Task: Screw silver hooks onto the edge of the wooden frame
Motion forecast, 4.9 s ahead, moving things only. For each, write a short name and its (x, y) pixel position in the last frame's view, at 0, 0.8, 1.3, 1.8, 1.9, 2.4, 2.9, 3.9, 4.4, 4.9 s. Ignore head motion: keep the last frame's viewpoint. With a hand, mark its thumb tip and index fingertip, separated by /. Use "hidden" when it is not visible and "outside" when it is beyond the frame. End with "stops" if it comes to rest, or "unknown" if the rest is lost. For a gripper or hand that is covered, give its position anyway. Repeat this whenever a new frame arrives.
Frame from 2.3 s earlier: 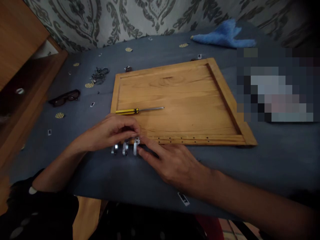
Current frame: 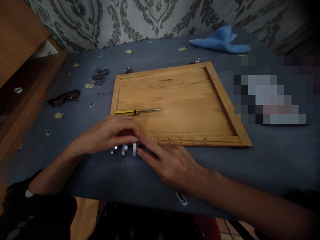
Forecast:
left hand: (139, 140)/(137, 140) (141, 151)/(138, 140) (138, 140)/(136, 140) (138, 154)/(137, 139) stops
right hand: (146, 154)/(139, 150) (146, 156)/(140, 151) (147, 155)/(139, 148) (147, 155)/(138, 149) (148, 155)/(138, 147) (149, 153)/(138, 145) (150, 154)/(137, 144) (152, 153)/(136, 143) (152, 153)/(135, 141) (152, 153)/(139, 147)

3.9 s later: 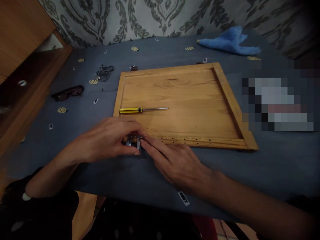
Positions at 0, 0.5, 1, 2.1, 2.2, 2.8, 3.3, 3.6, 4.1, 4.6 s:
left hand: (141, 150)/(142, 138) (141, 151)/(141, 138) (141, 150)/(142, 139) (140, 151)/(142, 138) (140, 152)/(142, 139) (141, 136)/(144, 137) (142, 137)/(145, 138) stops

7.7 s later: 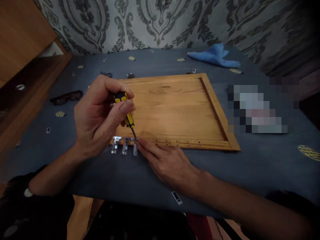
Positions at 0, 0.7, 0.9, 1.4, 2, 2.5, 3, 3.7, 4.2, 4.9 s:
yellow and black screwdriver: (129, 119) (129, 119) (130, 118) (132, 117) (131, 117) (132, 119) (130, 119) (133, 118) (97, 102) hidden
left hand: (132, 101)/(136, 95) (143, 117)/(143, 93) (144, 119)/(137, 84) (142, 116)/(141, 84) (133, 107)/(139, 81) (135, 111)/(142, 90) (134, 110)/(137, 87) (142, 117)/(146, 92) (113, 91)/(124, 72) (133, 155)/(134, 142)

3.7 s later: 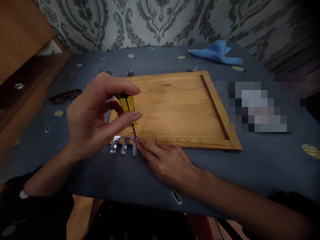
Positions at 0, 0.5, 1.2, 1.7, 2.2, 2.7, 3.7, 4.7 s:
yellow and black screwdriver: (131, 116) (93, 99) hidden hidden (95, 108) (125, 130) (130, 130) (139, 116)
left hand: (141, 115)/(145, 88) (110, 88)/(121, 67) (133, 154)/(134, 141) (132, 154)/(134, 142) unknown

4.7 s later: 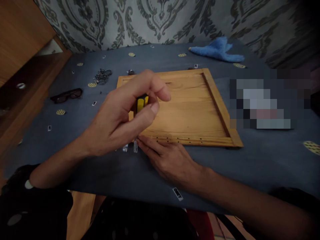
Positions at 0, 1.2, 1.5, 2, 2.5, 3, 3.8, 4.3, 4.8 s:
yellow and black screwdriver: (140, 112) (138, 113) (137, 114) (135, 113) (137, 113) (137, 113) (138, 112) (132, 108) (134, 113)
left hand: (162, 108)/(171, 102) (147, 117)/(158, 99) unknown

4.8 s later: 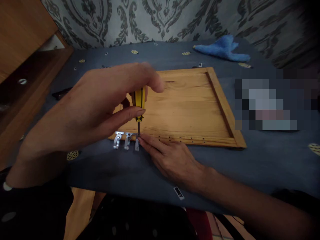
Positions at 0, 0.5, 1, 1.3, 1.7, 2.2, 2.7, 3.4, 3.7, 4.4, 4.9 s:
left hand: (141, 105)/(164, 94) (155, 112)/(159, 95) (154, 111)/(160, 89) (144, 107)/(162, 91) (135, 104)/(156, 90) (137, 108)/(158, 95) (151, 117)/(160, 97) (144, 108)/(159, 84) (141, 109)/(161, 85) (140, 105)/(153, 92) (148, 105)/(155, 92)

